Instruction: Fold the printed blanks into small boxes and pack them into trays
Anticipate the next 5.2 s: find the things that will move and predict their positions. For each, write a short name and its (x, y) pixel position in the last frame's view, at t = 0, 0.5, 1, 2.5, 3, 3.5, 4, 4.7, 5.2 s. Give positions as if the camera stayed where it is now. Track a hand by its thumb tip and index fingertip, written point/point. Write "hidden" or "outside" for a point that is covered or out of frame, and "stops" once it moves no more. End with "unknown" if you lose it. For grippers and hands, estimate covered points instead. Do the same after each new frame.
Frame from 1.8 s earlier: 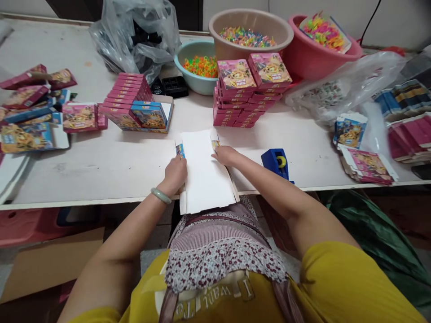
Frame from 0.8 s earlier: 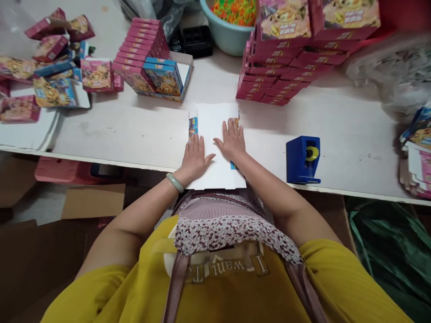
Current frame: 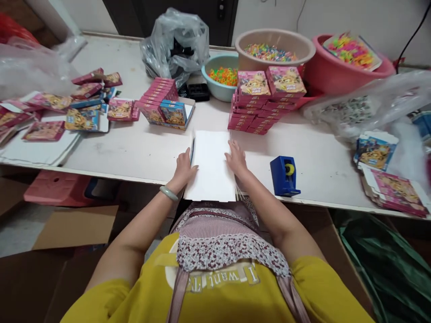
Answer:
white cardboard tray blank with blue print: (211, 166) (212, 164) (211, 165) (214, 183) (206, 170) (185, 162) (204, 165) (213, 167) (216, 166)
left hand: (196, 163)/(189, 146) (186, 159)/(188, 148) (203, 140)/(198, 132) (202, 148)/(206, 148) unknown
right hand: (227, 152)/(227, 141) (231, 156)/(230, 142) (230, 142)/(231, 136) (224, 149)/(221, 147) (231, 156)/(228, 152) (227, 133)/(233, 119) (231, 156)/(228, 150) (235, 137)/(240, 136) unknown

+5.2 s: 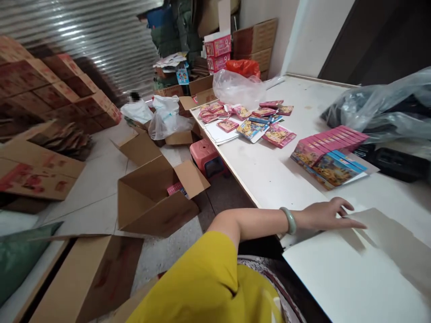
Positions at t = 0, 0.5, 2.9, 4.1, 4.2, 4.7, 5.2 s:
white cardboard tray blank with blue print: (360, 274) (340, 279) (277, 174) stops
white cardboard tray blank with blue print: outside outside outside (411, 292) (412, 287) (414, 290) (400, 273)
left hand: (364, 228)/(356, 221) (343, 235)/(337, 231) (264, 164)/(260, 154) (337, 218)/(348, 219) (338, 216)/(350, 214) (340, 216)/(354, 214) (321, 202)/(322, 191)

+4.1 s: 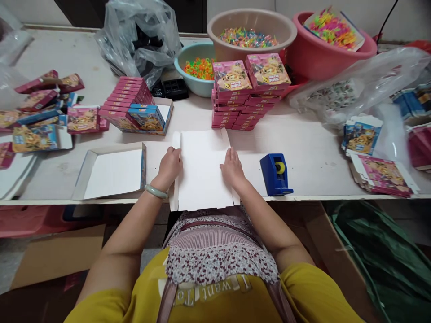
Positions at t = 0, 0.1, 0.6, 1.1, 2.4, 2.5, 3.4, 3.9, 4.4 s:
white cardboard tray blank with blue print: (204, 170) (202, 168) (202, 169) (187, 172) (202, 181) (201, 181) (205, 188) stops
left hand: (176, 158)/(181, 152) (175, 156)/(179, 148) (173, 157)/(177, 148) (154, 161)/(151, 152) (170, 155)/(175, 142) (173, 157)/(178, 146) (181, 143)/(176, 153) (183, 157)/(185, 154) (185, 153)/(186, 153)
right hand: (222, 164)/(227, 148) (224, 162)/(231, 148) (222, 163)/(228, 150) (219, 164)/(223, 149) (220, 152)/(216, 143) (220, 156)/(217, 148) (207, 147)/(213, 152) (211, 154)/(208, 151) (209, 153)/(208, 153)

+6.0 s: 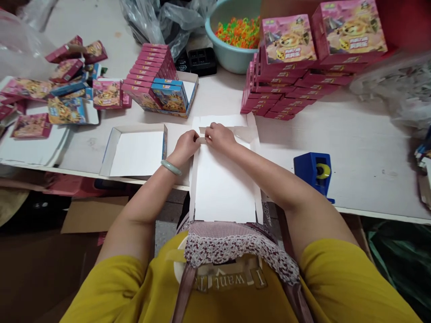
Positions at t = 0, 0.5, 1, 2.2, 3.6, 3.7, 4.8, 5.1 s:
left hand: (196, 141)/(198, 141) (197, 140)/(198, 144) (198, 141)/(198, 145) (207, 136)/(204, 134) (207, 139)/(206, 140) (206, 142)/(206, 141) (208, 141)/(208, 137) (203, 146)/(206, 138)
right hand: (207, 136)/(205, 137) (206, 139)/(203, 139) (205, 138)/(200, 141) (246, 138)/(244, 140) (243, 143)/(244, 138) (243, 141)/(242, 137) (214, 143)/(211, 137) (214, 144)/(209, 138)

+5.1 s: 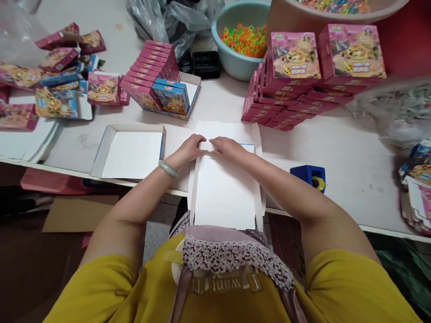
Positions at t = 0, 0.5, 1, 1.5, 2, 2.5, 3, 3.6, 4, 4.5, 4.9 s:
left hand: (202, 150)/(206, 142) (205, 152)/(207, 144) (204, 143)/(207, 137) (204, 143)/(208, 141) (206, 150)/(209, 143) (207, 140)/(210, 141) (208, 143)/(209, 143) (207, 142)/(213, 140) (215, 142)/(214, 143) (216, 143)/(220, 143) (216, 143)/(219, 142)

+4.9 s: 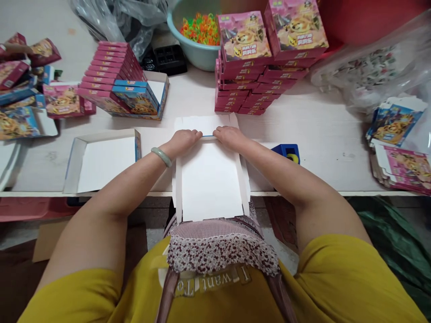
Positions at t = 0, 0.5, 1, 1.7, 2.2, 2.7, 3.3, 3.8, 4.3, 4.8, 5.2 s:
white cardboard tray blank with blue print: (211, 179) (211, 179) (198, 164) (206, 167) (208, 170) (213, 173) (212, 173) (96, 150) (77, 169) stops
white cardboard tray blank with blue print: (207, 124) (207, 124) (207, 124) (207, 124) (207, 124) (207, 124) (207, 124) (215, 161) (211, 165) (208, 164) (208, 162)
left hand: (193, 139)/(196, 138) (192, 139)/(197, 138) (175, 121)/(176, 97) (176, 144)/(180, 138) (181, 139)/(177, 134) (190, 135)/(187, 144) (193, 145)/(196, 145) (45, 161)/(51, 155) (180, 158)/(177, 154) (186, 150)/(189, 150) (192, 146)/(190, 138)
right hand: (220, 137)/(216, 137) (220, 140)/(215, 130) (215, 123)/(212, 124) (227, 145)/(220, 137) (228, 135)/(233, 136) (223, 138)/(229, 141) (223, 143)/(219, 142) (242, 147)/(243, 141) (239, 150)/(237, 146) (226, 151)/(224, 143) (223, 143)/(222, 137)

